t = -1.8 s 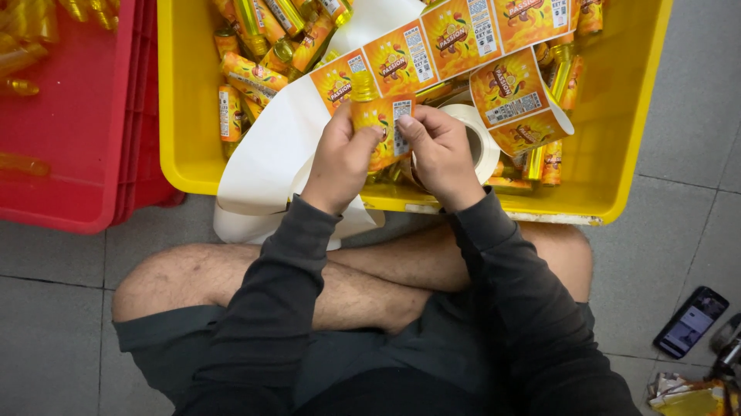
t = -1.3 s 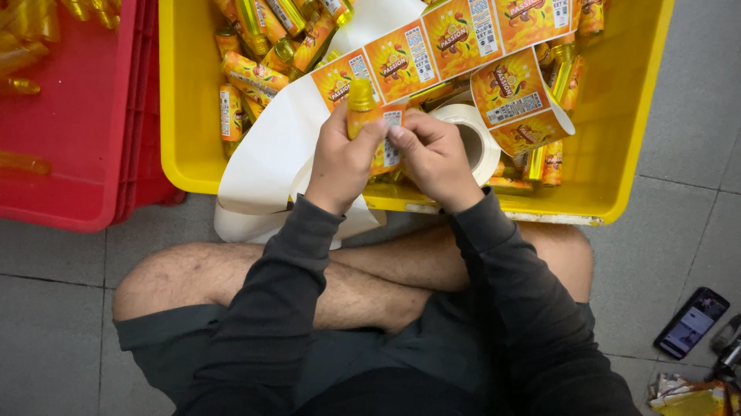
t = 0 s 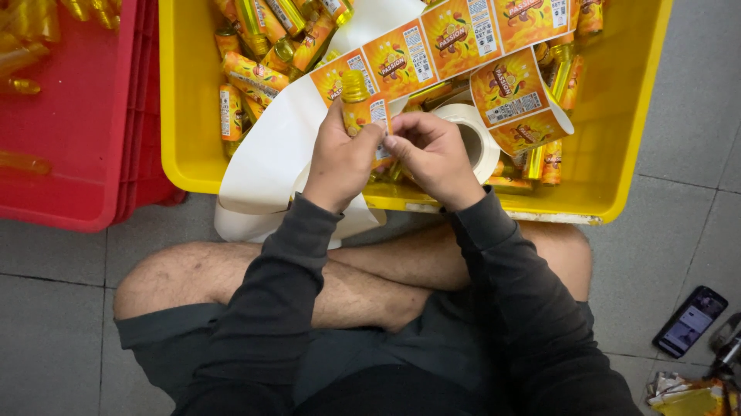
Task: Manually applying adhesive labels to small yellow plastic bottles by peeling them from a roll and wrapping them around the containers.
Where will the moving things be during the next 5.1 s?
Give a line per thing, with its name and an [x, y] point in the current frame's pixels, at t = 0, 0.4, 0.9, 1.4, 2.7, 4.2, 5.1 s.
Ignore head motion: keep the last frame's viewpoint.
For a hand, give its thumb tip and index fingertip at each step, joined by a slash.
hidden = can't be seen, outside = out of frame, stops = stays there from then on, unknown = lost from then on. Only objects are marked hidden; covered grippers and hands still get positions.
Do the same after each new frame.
small yellow plastic bottle: [360, 116] [357, 116] [364, 107] [357, 115] [393, 119] [386, 141] [307, 54]
orange adhesive label: [369, 127] [367, 130] [373, 119] [367, 127] [404, 119] [381, 142] [315, 52]
roll of orange labels with trailing backing strip: [399, 60] [399, 60] [399, 60] [399, 60] [399, 60] [399, 60] [358, 96]
left hand: [371, 130]/[365, 93] [368, 118]/[368, 102] [366, 118]/[354, 81] [367, 118]/[367, 93] [396, 130]/[382, 92] [340, 107]/[351, 122] [282, 148]/[291, 108]
right hand: [377, 142]/[379, 131] [383, 145]/[385, 134] [394, 135]/[393, 120] [377, 143]/[383, 128] [403, 133]/[426, 89] [462, 101]/[436, 90] [342, 170]/[344, 103]

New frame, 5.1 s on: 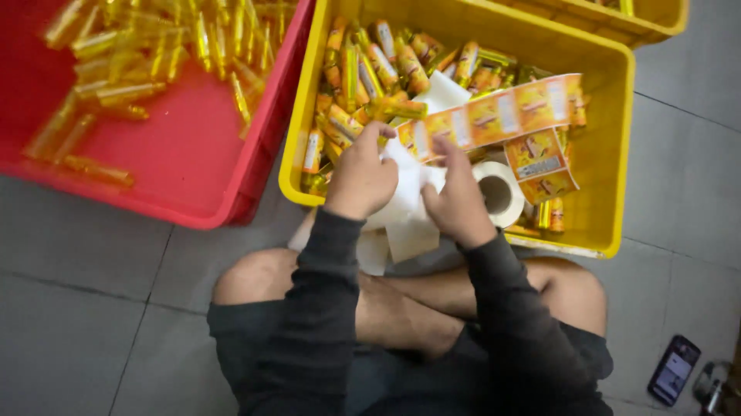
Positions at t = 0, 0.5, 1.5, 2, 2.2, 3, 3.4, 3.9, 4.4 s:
roll of orange labels with trailing backing strip: [446, 131] [461, 153] [449, 170] [450, 160] [449, 158] [452, 133] stops
orange adhesive label: [411, 141] [442, 162] [440, 175] [422, 181] [425, 183] [292, 121] [250, 64] [310, 143] [480, 183]
orange adhesive label: [446, 131] [466, 151] [481, 148] [450, 158] [450, 157] [411, 140] stops
left hand: [387, 162]/[394, 136] [388, 184]/[378, 162] [425, 224]/[450, 203] [422, 224]/[451, 202] [415, 223]/[452, 201] [264, 145]/[254, 106] [181, 111]/[177, 67] [239, 131]/[228, 118] [442, 158]/[430, 120]
right hand: [424, 186]/[436, 134] [429, 186]/[435, 178] [437, 219]/[440, 206] [455, 209]/[446, 211] [461, 197]/[455, 203] [287, 186]/[296, 109] [239, 51]/[234, 54] [308, 124]/[309, 128] [506, 177]/[508, 174]

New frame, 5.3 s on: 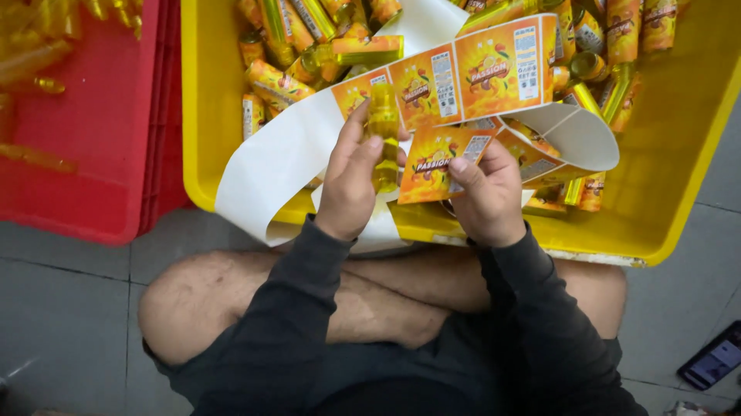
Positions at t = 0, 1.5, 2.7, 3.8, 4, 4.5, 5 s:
small yellow plastic bottle: [384, 136] [390, 155] stops
orange adhesive label: [445, 163] [437, 173] [431, 175] [425, 176] [425, 177] [424, 174] [422, 169]
left hand: [372, 138]/[375, 98] [374, 153]/[388, 109] [377, 158]/[383, 114] [383, 163]/[390, 116] [385, 168]/[389, 117] [407, 179]/[396, 119] [403, 172]/[391, 114]
right hand: [458, 162]/[454, 147] [444, 167]/[444, 156] [438, 172]/[441, 159] [431, 170]/[432, 161] [429, 171]/[431, 160] [427, 171]/[429, 158] [444, 160]/[443, 159]

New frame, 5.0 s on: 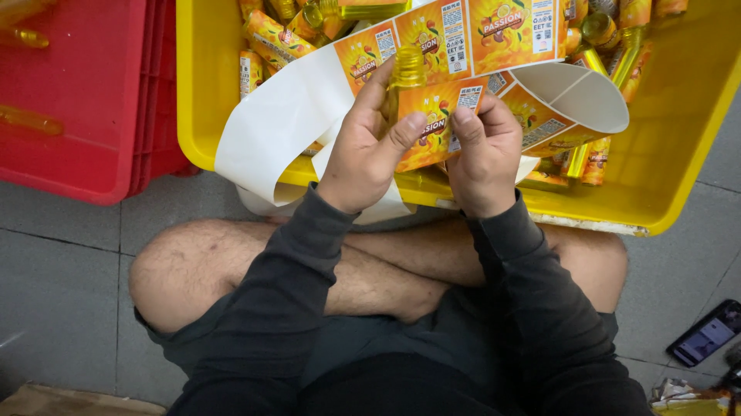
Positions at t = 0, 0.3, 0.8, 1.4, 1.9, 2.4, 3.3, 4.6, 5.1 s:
small yellow plastic bottle: [408, 105] [409, 105] [412, 101] [407, 101] [398, 93] [394, 96] [405, 114] [430, 110] [432, 104]
orange adhesive label: [438, 122] [439, 121] [443, 119] [437, 119] [423, 104] [424, 103] [435, 112] [455, 93] [448, 91]
left hand: [418, 122]/[406, 60] [405, 103]/[410, 57] [424, 130]/[426, 88] [423, 121]/[431, 90] [424, 130]/[424, 88] [414, 110]/[408, 67] [419, 130]/[412, 97] [411, 125]/[416, 87] [421, 116]/[413, 74]
right hand: [461, 114]/[459, 112] [463, 112]/[460, 111] [466, 108]/[463, 107] [464, 107]/[459, 107] [448, 116]/[452, 97] [453, 112]/[454, 96] [458, 113]/[468, 95] [482, 111]/[484, 62] [470, 111]/[488, 61]

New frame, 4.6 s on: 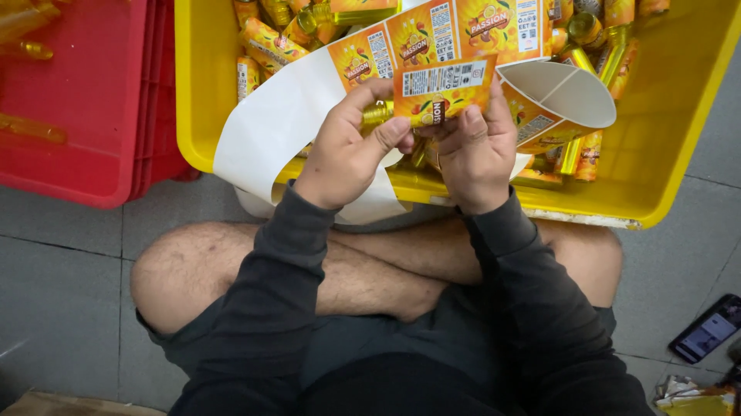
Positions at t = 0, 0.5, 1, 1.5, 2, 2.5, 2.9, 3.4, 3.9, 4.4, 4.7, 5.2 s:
orange adhesive label: [442, 95] [436, 94] [437, 94] [435, 96] [434, 99] [429, 102] [432, 103] [428, 112] [431, 116] [429, 118] stops
left hand: [400, 127]/[404, 90] [409, 118]/[401, 78] [425, 125]/[398, 87] [421, 119]/[392, 88] [423, 122]/[390, 96] [417, 115]/[391, 94] [400, 106]/[390, 88] [403, 115]/[386, 73] [403, 116]/[393, 89] [396, 114]/[392, 82] [401, 110]/[400, 86] [400, 107]/[399, 83]
right hand: [469, 112]/[471, 65] [459, 112]/[475, 64] [445, 120]/[478, 67] [450, 116]/[473, 67] [441, 119]/[472, 57] [455, 113]/[464, 67] [477, 106]/[468, 61] [467, 111]/[473, 60] [480, 107]/[480, 60] [482, 105]/[469, 72] [452, 106]/[463, 81] [471, 106]/[466, 72]

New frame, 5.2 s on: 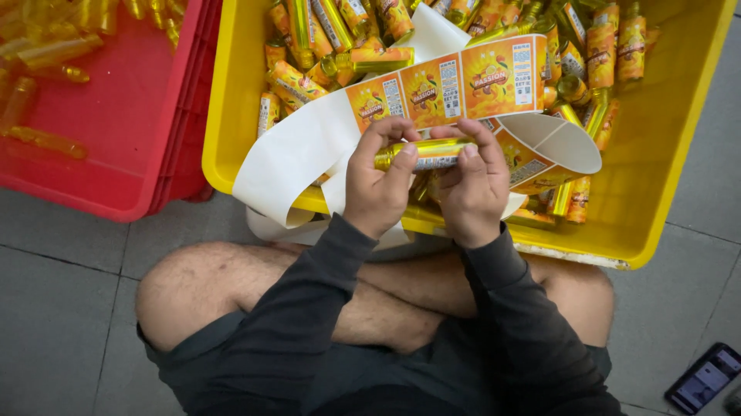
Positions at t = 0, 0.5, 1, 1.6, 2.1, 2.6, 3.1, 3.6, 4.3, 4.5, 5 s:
roll of orange labels with trailing backing strip: [432, 91] [432, 91] [408, 108] [420, 149] [412, 207] [409, 193] [417, 168] [404, 160] stops
small yellow plastic bottle: [426, 154] [425, 153] [385, 56] [352, 84] stops
orange adhesive label: [435, 162] [434, 159] [388, 61] [357, 81] stops
orange adhesive label: [376, 101] [376, 101] [381, 118] [389, 169] [398, 231] [399, 249] [478, 208] [64, 152] [56, 50] [80, 61] hidden
left hand: [413, 146]/[412, 126] [410, 147]/[404, 121] [325, 168]/[289, 124] [332, 287]/[324, 188] [353, 252]/[369, 214] [361, 288]/[387, 269] [267, 251]/[304, 208] [55, 205]/[12, 162] [113, 73]/[105, 62] [192, 84]/[162, 69] [109, 83]/[18, 36]
right hand: [472, 148]/[467, 120] [477, 146]/[466, 112] [416, 135]/[488, 70] [454, 185]/[492, 137] [365, 286]/[420, 242] [371, 270]/[386, 247] [535, 206]/[525, 229] [97, 238]/[56, 189] [38, 35]/[52, 41] [77, 61]/[78, 57] [422, 314]/[408, 322]

